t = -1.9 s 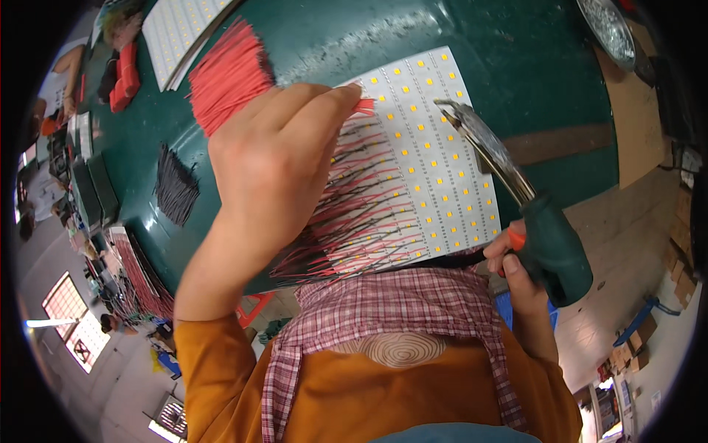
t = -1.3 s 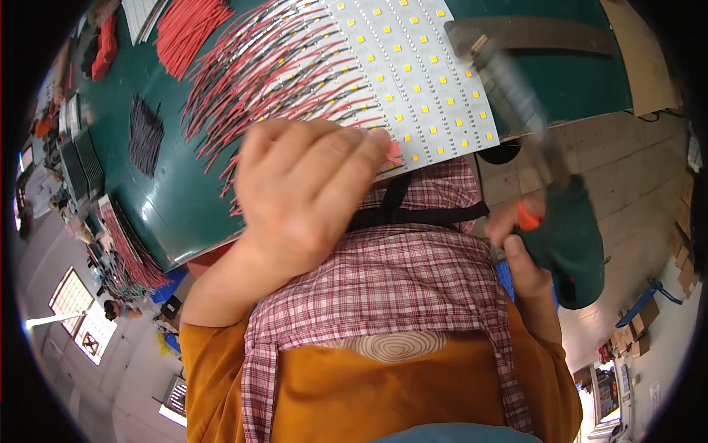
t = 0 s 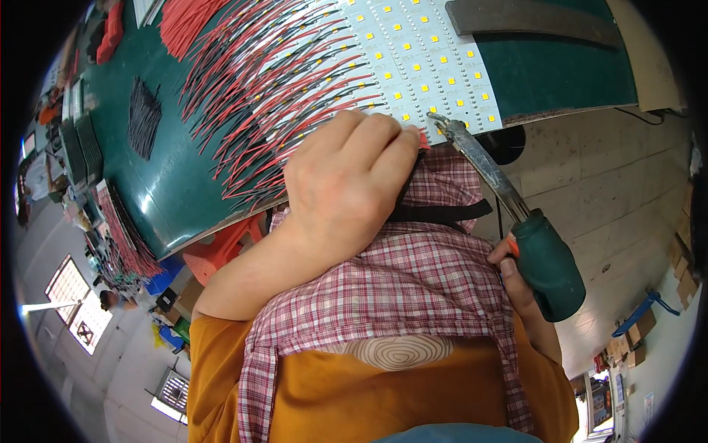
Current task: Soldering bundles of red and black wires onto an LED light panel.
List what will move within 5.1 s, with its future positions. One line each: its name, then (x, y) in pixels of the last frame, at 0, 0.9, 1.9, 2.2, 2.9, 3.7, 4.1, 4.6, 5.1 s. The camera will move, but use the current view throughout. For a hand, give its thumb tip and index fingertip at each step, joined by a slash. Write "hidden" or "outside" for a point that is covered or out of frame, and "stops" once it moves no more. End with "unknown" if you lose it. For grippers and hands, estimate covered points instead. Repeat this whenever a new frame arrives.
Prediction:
green soldering gun: (531, 227) (535, 214) (534, 204) (531, 200) (536, 195) (540, 192) (533, 182) stops
small bunch of red wires: (423, 140) (418, 125) (410, 113) (405, 92) (407, 98) (396, 79) (382, 75) (386, 67) (386, 68)
left hand: (397, 148)/(405, 133) (394, 134)/(401, 115) (379, 125)/(396, 101) (376, 109)/(389, 89) (388, 110)/(391, 96) (370, 102)/(379, 75) (353, 97)/(368, 70) stops
right hand: (496, 254)/(495, 243) (496, 249)/(498, 229) (492, 242)/(489, 235) (489, 243)/(487, 230) (492, 238)/(492, 233) (490, 234)/(488, 225) (485, 229)/(483, 219) stops

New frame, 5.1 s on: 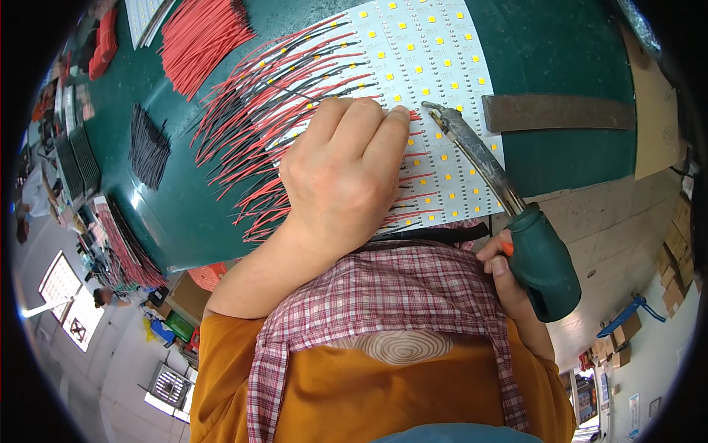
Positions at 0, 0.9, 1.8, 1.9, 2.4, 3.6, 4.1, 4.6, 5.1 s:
green soldering gun: (528, 220) (532, 216) (521, 208) (516, 209) (533, 197) (539, 180) (530, 180) (541, 174) (546, 179)
small bunch of red wires: (414, 115) (410, 99) (405, 92) (404, 93) (408, 95) (407, 72) (403, 72) (406, 77) hidden
left hand: (383, 142)/(397, 115) (382, 127)/(394, 99) (375, 124)/(390, 96) (375, 121)/(391, 95) (377, 118)/(393, 95) (379, 96)/(395, 79) (374, 92)/(392, 77) (378, 105)/(395, 83) outside
right hand: (485, 255)/(483, 248) (486, 251)/(484, 245) (480, 249)/(479, 238) (481, 248)/(479, 235) (488, 245)/(485, 238) (498, 233)/(503, 206) (491, 233)/(496, 207) (501, 224)/(508, 195) (502, 226)/(510, 193)

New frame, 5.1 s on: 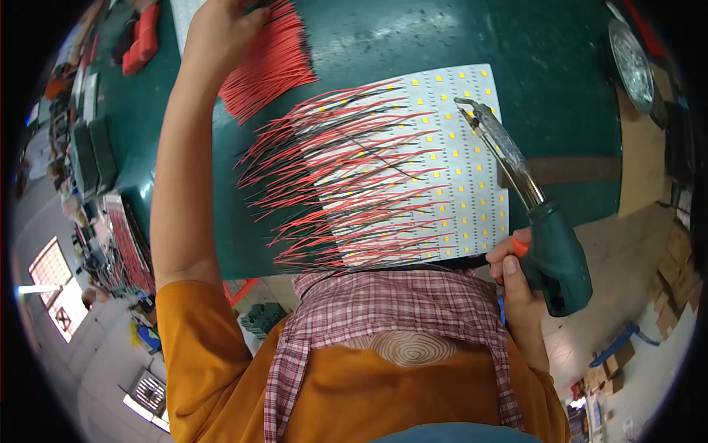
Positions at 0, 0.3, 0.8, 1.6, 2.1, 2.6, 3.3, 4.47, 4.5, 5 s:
green soldering gun: (545, 217) (543, 217) (552, 208) (546, 211) (541, 210) (533, 220) (526, 222) (531, 201) (531, 201) (613, 217)
a few red wires: hidden hidden hidden hidden (279, 2) (416, 114) (428, 112) (425, 93) (424, 93) hidden
left hand: (255, 9)/outside (263, 10)/outside (338, 53)/(347, 41) (263, 14)/(262, 10) (255, 4)/outside (388, 123)/(402, 114) (405, 135)/(417, 116) (414, 100)/(415, 97) (414, 101)/(414, 97) (412, 95)/(414, 91)
right hand: (504, 258)/(513, 229) (502, 263)/(511, 232) (505, 259)/(518, 220) (505, 258)/(517, 223) (505, 257)/(515, 221) (495, 270)/(492, 258) (493, 273)/(488, 261) (490, 255)/(489, 244) (489, 256)/(488, 244) (546, 244)/(570, 207)

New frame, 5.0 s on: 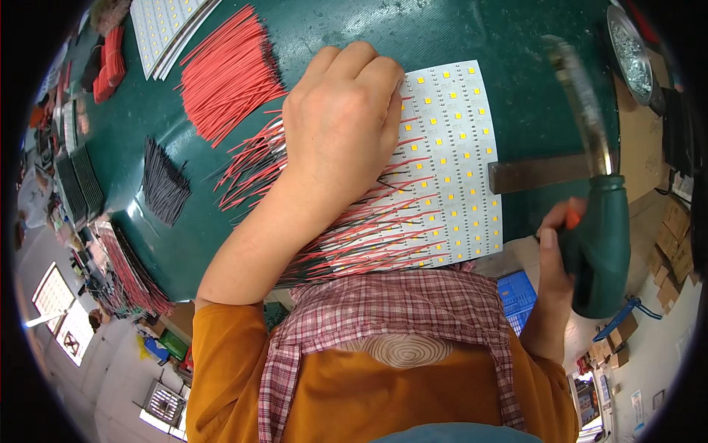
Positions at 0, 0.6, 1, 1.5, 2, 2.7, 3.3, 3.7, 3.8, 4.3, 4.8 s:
green soldering gun: (605, 193) (521, 105) (526, 112) (526, 102) (568, 103) (589, 195) (555, 181) (563, 170) (559, 164) (549, 174) (542, 182)
white LED panel: (400, 172) (399, 149) (388, 154) (392, 157) (394, 141) (405, 122) stops
small bunch of black wires: hidden hidden hidden hidden hidden hidden (151, 78) (131, 108) (127, 123) (145, 180) (217, 131)
left hand: (391, 84)/(392, 79) (403, 69)/(399, 36) (376, 76)/(369, 47) (381, 73)/(371, 47) (395, 63)/(390, 42) (172, 63)/(171, 60) (146, 79)/(144, 76) (127, 107)/(125, 99) (118, 115)/(118, 105) (183, 176)/(185, 176) (200, 174)/(220, 139)
right hand: (539, 223)/(561, 185) (529, 148)/(545, 119) (528, 156)/(545, 123) (533, 151)/(547, 114) (560, 141)/(566, 113) (542, 223)/(561, 195) (512, 215)/(528, 184) (524, 218)/(533, 180) (523, 216)/(530, 178) (516, 223)/(521, 184) (510, 234)/(512, 187)

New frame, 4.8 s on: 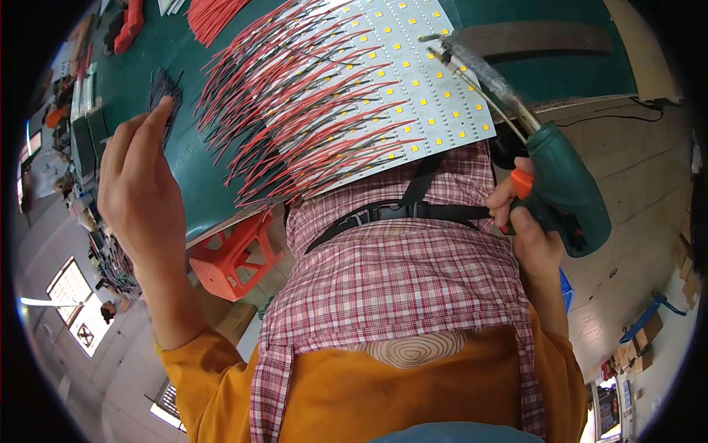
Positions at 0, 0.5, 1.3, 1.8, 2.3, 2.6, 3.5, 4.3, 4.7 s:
green soldering gun: (547, 140) (536, 220) (521, 223) (526, 219) (520, 212) (525, 214) (518, 201) (521, 194) (533, 191)
small bunch of black wires: (175, 97) (416, 137) (420, 141) (420, 143) (412, 125) (411, 125) (406, 110) (396, 98) (395, 100)
left hand: (161, 137)/(174, 103) (397, 160)/(403, 140) (399, 160)/(407, 139) (399, 160)/(408, 141) (391, 141)/(400, 122) (392, 141)/(400, 122) (376, 124)/(397, 107) (372, 120)/(383, 99) (377, 124)/(385, 100)
right hand: (511, 209)/(511, 152) (503, 253)/(504, 230) (494, 250)/(498, 244) (493, 250)/(494, 238) (482, 248)/(490, 232) (488, 245)/(492, 234) (487, 236)/(491, 225) (484, 232)/(493, 211) (491, 236)/(490, 226)

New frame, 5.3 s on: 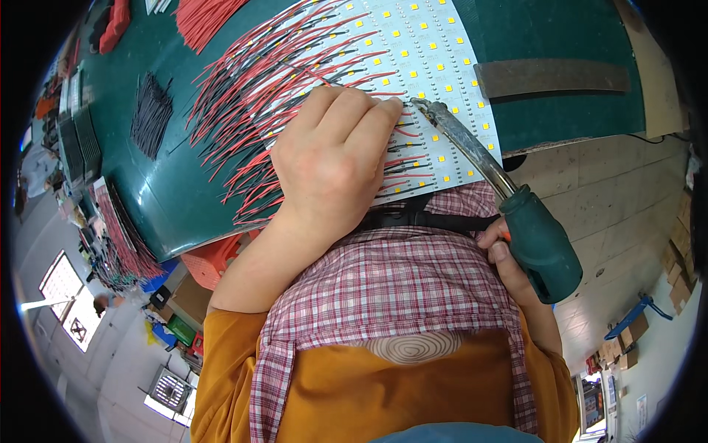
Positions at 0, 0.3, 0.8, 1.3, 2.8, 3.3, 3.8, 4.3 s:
green soldering gun: (520, 204) (528, 208) (523, 196) (522, 194) (541, 190) (538, 186) stops
small bunch of black wires: (405, 104) (405, 108) (392, 96) (393, 96) hidden hidden hidden hidden
small bunch of black wires: hidden hidden hidden hidden (144, 82) (130, 86) (97, 103) (121, 175)
left hand: (378, 125)/(393, 105) (380, 131)/(393, 108) (368, 115)/(383, 95) (368, 114)/(381, 96) (137, 91)/(135, 88) (130, 87)/(130, 83) (103, 106)/(103, 92) (169, 159)/(171, 159)
right hand: (485, 241)/(483, 234) (487, 245)/(485, 238) (485, 238)/(486, 227) (481, 235)/(481, 225) (497, 237)/(505, 198) (495, 235)/(497, 212) (492, 234)/(499, 202) (491, 235)/(497, 196)

